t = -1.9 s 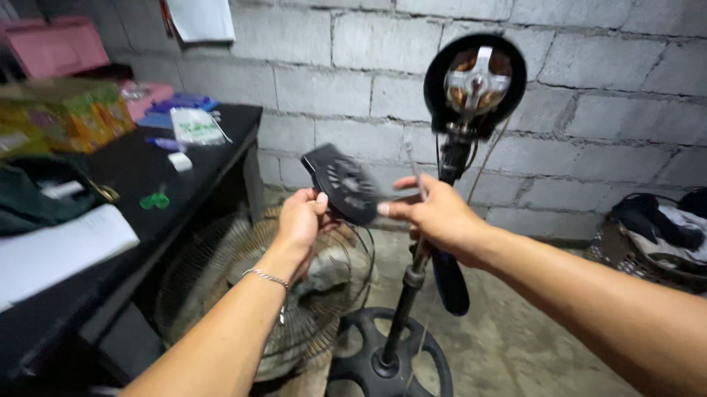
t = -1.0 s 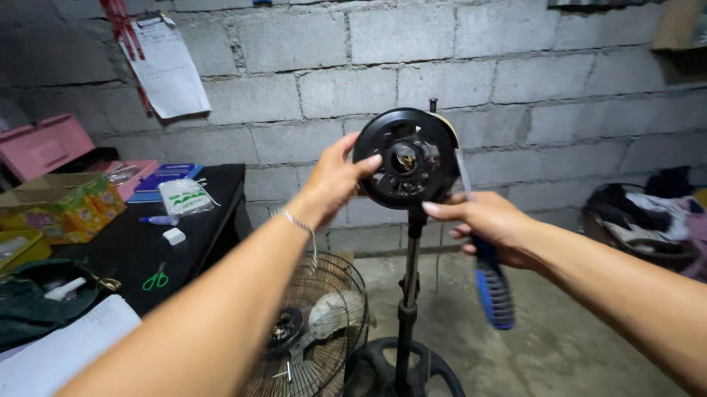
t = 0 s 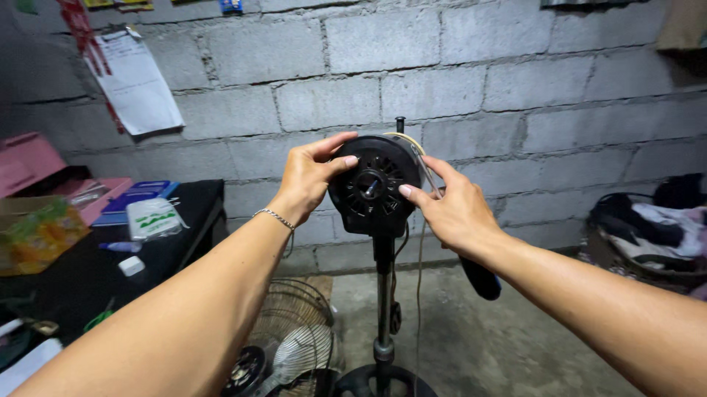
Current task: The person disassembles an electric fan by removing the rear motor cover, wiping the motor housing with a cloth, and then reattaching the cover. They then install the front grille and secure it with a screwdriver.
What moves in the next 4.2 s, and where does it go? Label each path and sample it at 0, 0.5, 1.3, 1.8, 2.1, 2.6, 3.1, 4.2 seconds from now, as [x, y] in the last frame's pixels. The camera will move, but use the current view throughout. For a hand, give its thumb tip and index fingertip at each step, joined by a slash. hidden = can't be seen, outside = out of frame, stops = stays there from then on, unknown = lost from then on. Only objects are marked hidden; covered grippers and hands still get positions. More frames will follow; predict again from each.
round black vented motor cover: [373, 185] [381, 184] [387, 182] [391, 184] [383, 186] [376, 185] [381, 182] [386, 177]
screwdriver with blue and black handle: [455, 237] [464, 223] [452, 241] [462, 227] [445, 242] [423, 236] [439, 236] [441, 163]
left hand: [355, 163]/[355, 136] [360, 159]/[356, 135] [352, 182]/[344, 158] [335, 157]/[358, 155] [309, 144]/[367, 153] [333, 139]/[379, 160] [320, 163]/[359, 169] [357, 183]/[366, 186]
right hand: [405, 190]/[426, 157] [410, 190]/[428, 166] [402, 209]/[420, 193] [409, 199]/[432, 170] [390, 225]/[419, 187] [369, 220]/[398, 168] [385, 221]/[421, 186] [393, 125]/[395, 149]

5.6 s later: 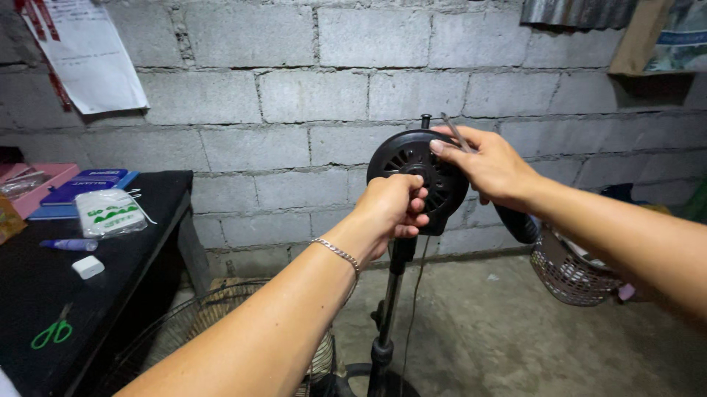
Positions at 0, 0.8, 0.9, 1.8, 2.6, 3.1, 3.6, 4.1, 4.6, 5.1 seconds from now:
screwdriver with blue and black handle: [488, 179] [452, 256] [451, 257] [450, 262] [512, 189] [500, 142] [475, 139] [484, 141] [491, 171] [484, 186]
left hand: [420, 179]/[424, 196] [413, 176]/[423, 197] [415, 176]/[423, 198] [416, 177]/[425, 198] [366, 174]/[350, 183] [380, 167]/[371, 159] [379, 171]/[371, 162] [365, 172]/[363, 183] [354, 192]/[386, 212] [391, 195]/[399, 220]
right hand: [437, 149]/[433, 136] [417, 204]/[422, 228] [420, 203]/[424, 228] [427, 211]/[437, 229] [465, 162]/[462, 150] [448, 121]/[450, 103] [440, 131]/[428, 121] [433, 122]/[432, 121] [419, 151]/[431, 124] [428, 150]/[440, 133]

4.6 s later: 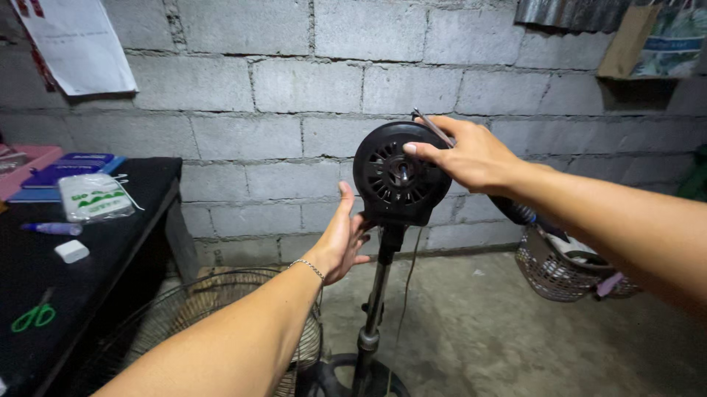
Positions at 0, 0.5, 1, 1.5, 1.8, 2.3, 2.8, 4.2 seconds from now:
screwdriver with blue and black handle: [477, 170] [470, 184] [468, 184] [470, 184] [471, 178] [483, 187] [486, 190] [461, 246]
left hand: [341, 187]/[374, 209] [379, 192]/[386, 217] [376, 187]/[381, 219] [377, 183]/[381, 211] [375, 184]/[382, 210] [371, 183]/[382, 203] [372, 183]/[381, 206] [382, 203]/[382, 210]
right hand: [407, 148]/[420, 121] [416, 147]/[428, 131] [414, 148]/[426, 135] [413, 147]/[430, 136] [410, 149]/[432, 141] [433, 154]/[444, 138] [436, 154]/[440, 135] [414, 213]/[421, 204]

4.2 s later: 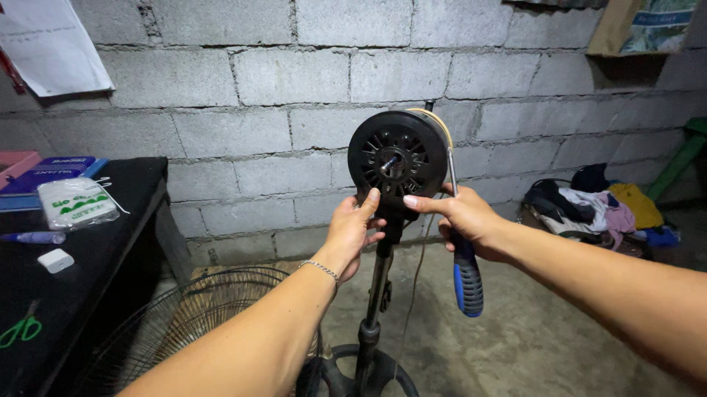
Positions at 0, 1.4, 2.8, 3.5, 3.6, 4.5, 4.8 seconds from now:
screwdriver with blue and black handle: [460, 234] [440, 253] [469, 133] [468, 131] [469, 133] [477, 146] [478, 144]
left hand: [376, 192]/[377, 199] [381, 190]/[376, 203] [384, 183]/[380, 192] stops
right hand: [410, 202]/[416, 192] [398, 226]/[404, 227] [406, 109]/[408, 121] [417, 94]/[418, 122] [416, 95]/[420, 129] [417, 131]/[423, 104] [417, 129]/[422, 103]

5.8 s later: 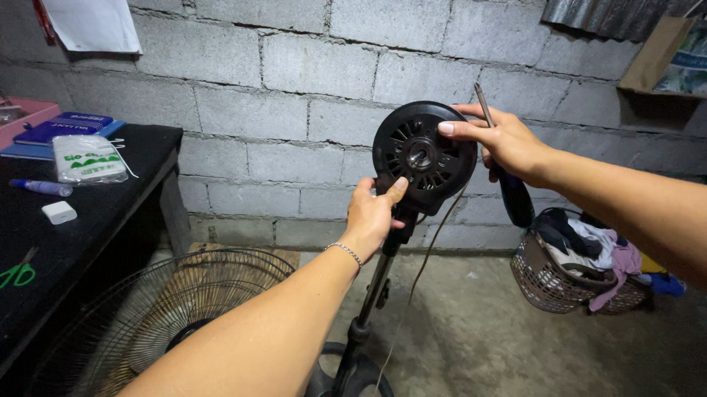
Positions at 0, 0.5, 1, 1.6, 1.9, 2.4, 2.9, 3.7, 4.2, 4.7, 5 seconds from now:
screwdriver with blue and black handle: [500, 154] [501, 155] [502, 158] [503, 148] [502, 146] [502, 146] [503, 151] [495, 143] [493, 138] [489, 126] [489, 132]
right hand: [448, 128]/[450, 113] [449, 127]/[454, 111] [451, 125]/[451, 110] [444, 123]/[447, 106] [438, 119]/[444, 107] [439, 116]/[446, 107] [448, 119]/[450, 110] [429, 155]/[435, 102] [423, 159]/[440, 98] [423, 160]/[420, 97] [419, 165]/[421, 96]

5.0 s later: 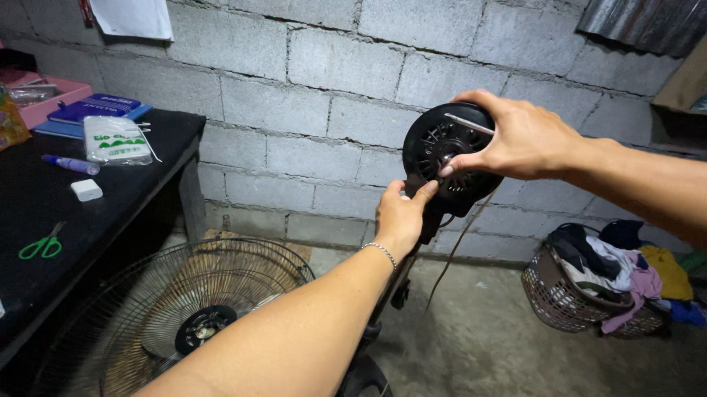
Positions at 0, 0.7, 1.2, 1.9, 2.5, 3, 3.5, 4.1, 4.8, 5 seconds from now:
round black vented motor cover: [452, 157] [449, 157] [447, 157] [449, 163] [445, 160] [438, 158] [440, 158] [446, 167] [457, 179] [465, 176]
screwdriver with blue and black handle: [521, 146] [525, 152] [493, 162] [494, 162] [494, 159] [490, 154] [494, 156] [489, 172] [501, 178] [467, 264]
left hand: [435, 186]/[409, 189] [431, 185]/[405, 188] [430, 185]/[404, 186] [373, 230]/[369, 233] [252, 355]/[245, 369] [252, 366]/[239, 378] [266, 351]/[251, 359] [238, 321]/[228, 328] [217, 342]/[218, 345] [228, 344]/[235, 343]
right hand: [447, 173]/[453, 105] [453, 175]/[458, 132] [441, 167]/[447, 155] [450, 173]/[458, 157] [448, 168]/[450, 145] [446, 162]/[450, 150] [449, 164]/[452, 154] [448, 173]/[441, 164] [459, 186]/[447, 161] [396, 257]/[382, 239]

